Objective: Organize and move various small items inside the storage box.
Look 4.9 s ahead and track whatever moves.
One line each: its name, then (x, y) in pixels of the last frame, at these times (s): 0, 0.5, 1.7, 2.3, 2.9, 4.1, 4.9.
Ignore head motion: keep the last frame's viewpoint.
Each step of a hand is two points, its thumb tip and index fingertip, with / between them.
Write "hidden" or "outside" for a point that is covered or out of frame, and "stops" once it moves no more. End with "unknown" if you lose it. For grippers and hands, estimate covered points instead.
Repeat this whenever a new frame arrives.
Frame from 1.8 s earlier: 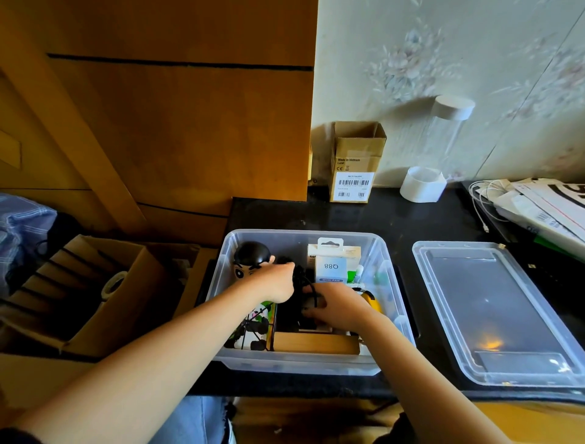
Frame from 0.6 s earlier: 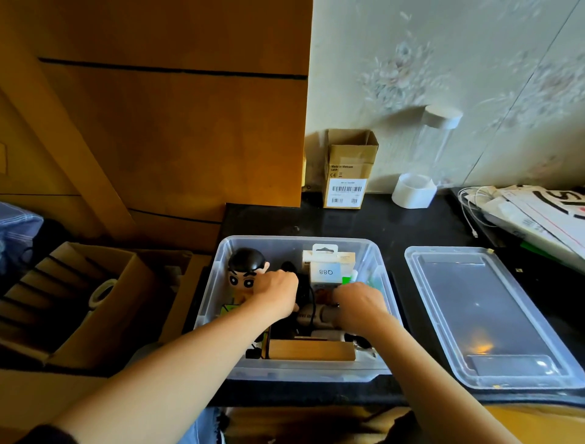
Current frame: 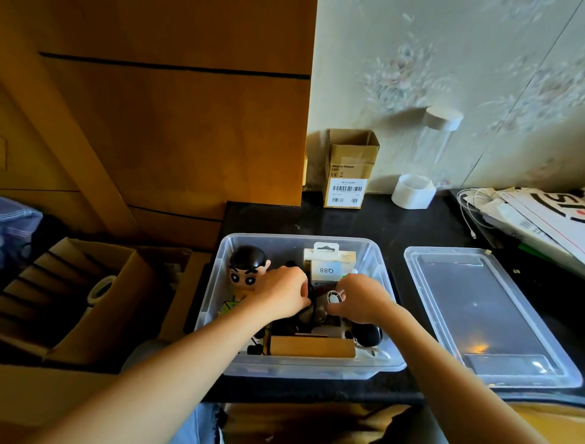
round black jar: (367, 333) (348, 324) (339, 314) (346, 296) (351, 295) hidden hidden
yellow tube with red cap: hidden hidden hidden (333, 331) (333, 331) (333, 331) (338, 311)
small white cylindrical gadget with strap: hidden hidden hidden hidden (322, 337) (295, 311) (292, 321)
coiled black cable bundle: (294, 284) (292, 270) (291, 282) stops
left hand: (311, 295)/(305, 297) (322, 291)/(312, 286) (324, 302)/(318, 301) (304, 331)/(319, 329) (321, 339)/(307, 344) (302, 317)/(302, 301) (300, 324)/(293, 320)
right hand: (323, 299)/(334, 292) (315, 287)/(339, 286) (331, 315)/(340, 299) (336, 296)/(345, 280) (335, 296)/(350, 293) (351, 312)/(362, 318) (334, 316)/(337, 312)

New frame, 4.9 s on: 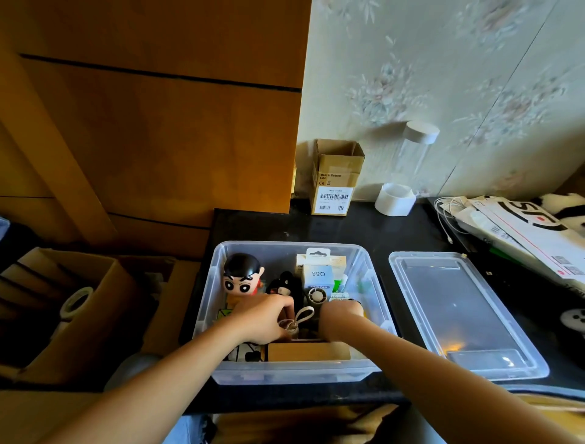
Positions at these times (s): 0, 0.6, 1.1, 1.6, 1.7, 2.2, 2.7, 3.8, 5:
round black jar: hidden hidden hidden hidden hidden (360, 281) (325, 278) (275, 279) (270, 276)
yellow tube with red cap: (332, 316) (336, 300) (338, 297) (343, 293) (343, 293) (347, 272) (307, 279) (255, 286) (254, 278)
small white cylindrical gadget with strap: (290, 327) (318, 327) (327, 331) (329, 330) (329, 330) (327, 328) (327, 328) (354, 334) hidden
left hand: (295, 330)/(289, 326) (327, 331)/(320, 322) (331, 320)/(319, 310) (336, 326)/(326, 314) (335, 329)/(329, 313) (314, 301)/(320, 298) (316, 266)/(322, 268) (283, 269)/(279, 268) (272, 264)/(274, 260)
right hand: (327, 321)/(329, 317) (335, 307)/(351, 317) (339, 301)/(352, 311) (339, 300)/(356, 318) (340, 301)/(356, 318) (342, 279)/(342, 286) (303, 288)/(312, 275) (350, 320)/(335, 303) (275, 322)/(288, 316)

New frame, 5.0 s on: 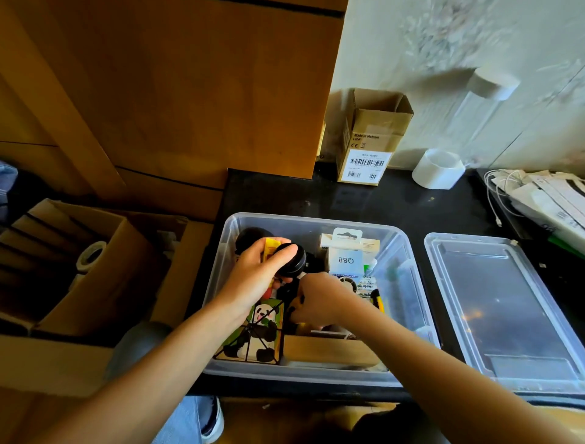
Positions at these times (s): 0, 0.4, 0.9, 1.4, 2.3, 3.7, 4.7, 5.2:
round black jar: (290, 260) (290, 261) (302, 265) (321, 304) hidden hidden hidden hidden
yellow tube with red cap: (271, 261) (271, 260) (279, 259) (280, 256) (279, 253) (286, 257) (286, 265) (300, 268)
left hand: (292, 246)/(295, 241) (291, 246)/(293, 240) (299, 252)/(303, 244) (287, 249)/(302, 254) (283, 249)/(299, 250) (290, 255)/(306, 254) (300, 269)/(314, 273) (310, 305)/(313, 299)
right hand: (291, 309)/(307, 305) (295, 317)/(290, 307) (293, 282)/(297, 249) (308, 317)/(310, 288) (317, 304)/(307, 298) (369, 299)/(371, 289) (318, 322)/(302, 323) (325, 321)/(316, 327)

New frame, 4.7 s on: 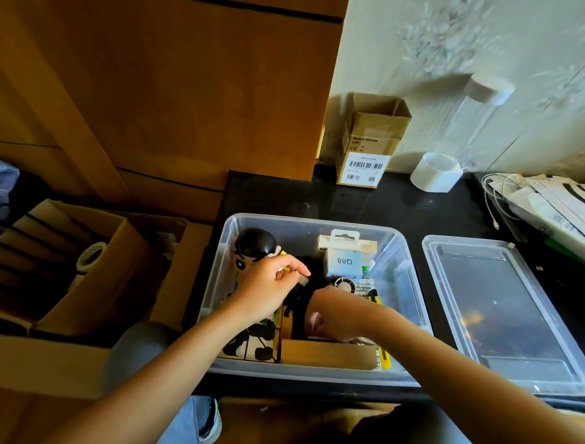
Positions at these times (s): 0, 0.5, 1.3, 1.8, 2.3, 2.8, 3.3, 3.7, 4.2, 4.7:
yellow tube with red cap: (284, 265) (298, 268) hidden hidden (326, 290) (327, 288) (328, 285) (322, 281) (333, 298) (330, 316)
left hand: (298, 269)/(312, 273) (308, 305)/(311, 299) (307, 323)/(307, 318) (310, 320)/(316, 327) (327, 325)/(332, 317) (316, 279)/(361, 275) (333, 286)/(341, 288) (327, 285)/(327, 291) (349, 324)/(351, 295) (340, 330)/(340, 319)
right hand: (316, 323)/(300, 324) (323, 321)/(314, 327) (347, 341)/(348, 325) (341, 319)/(352, 320) (341, 313)/(355, 323) (352, 309)/(348, 303) (337, 310)/(336, 305) (338, 304)/(330, 311) (364, 296)/(355, 275) (346, 286)/(336, 268)

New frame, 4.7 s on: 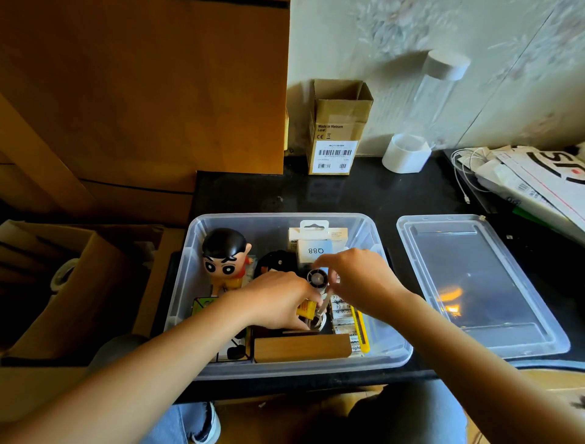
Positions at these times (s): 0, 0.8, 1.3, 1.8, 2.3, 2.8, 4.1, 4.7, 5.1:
yellow tube with red cap: (306, 308) (300, 312) (301, 313) (303, 311) (302, 305) (311, 264) (390, 233) (348, 296) (330, 311)
small white cylindrical gadget with strap: (317, 320) (310, 321) (310, 321) (312, 320) (315, 319) (317, 318) (331, 316) (315, 317) (315, 314)
left hand: (316, 321)/(317, 310) (315, 326)/(302, 311) (314, 327)/(300, 313) (318, 325)/(310, 303) (320, 325)/(305, 313) (309, 274)/(322, 246) (358, 280)/(359, 288) (301, 279)/(318, 301) (309, 270)/(323, 293)
right hand: (319, 277)/(308, 259) (311, 270)/(328, 265) (309, 271)/(329, 297) (301, 286)/(301, 239) (309, 273)/(307, 282) (327, 236)/(330, 261) (410, 224)/(406, 225) (352, 263)/(350, 271) (332, 288)/(334, 288)

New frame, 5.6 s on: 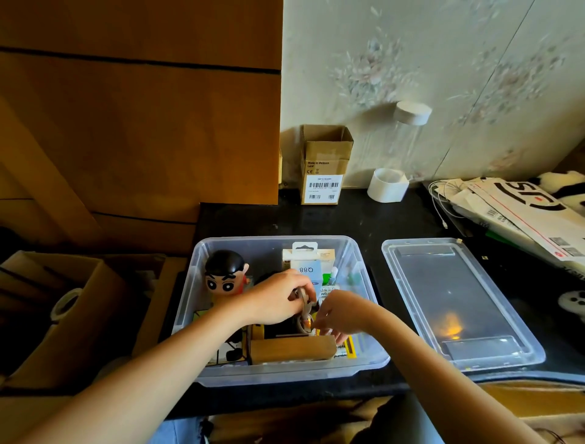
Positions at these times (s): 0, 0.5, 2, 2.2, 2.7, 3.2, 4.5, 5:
yellow utility knife: (349, 337) (349, 337) (349, 337) (349, 337) (349, 337) (347, 339) (341, 322) (335, 311)
left hand: (304, 297)/(317, 296) (311, 320)/(308, 288) (302, 319)/(293, 317) (288, 356)/(290, 338) (285, 357)/(285, 341) (304, 306)/(305, 277) (293, 302)/(298, 272) (232, 284)/(240, 277)
right hand: (317, 320)/(320, 324) (325, 325)/(323, 317) (311, 319)/(321, 322) (297, 316)/(310, 322) (340, 297)/(340, 292) (335, 304)/(334, 295) (331, 291)/(332, 293) (287, 325)/(317, 330)

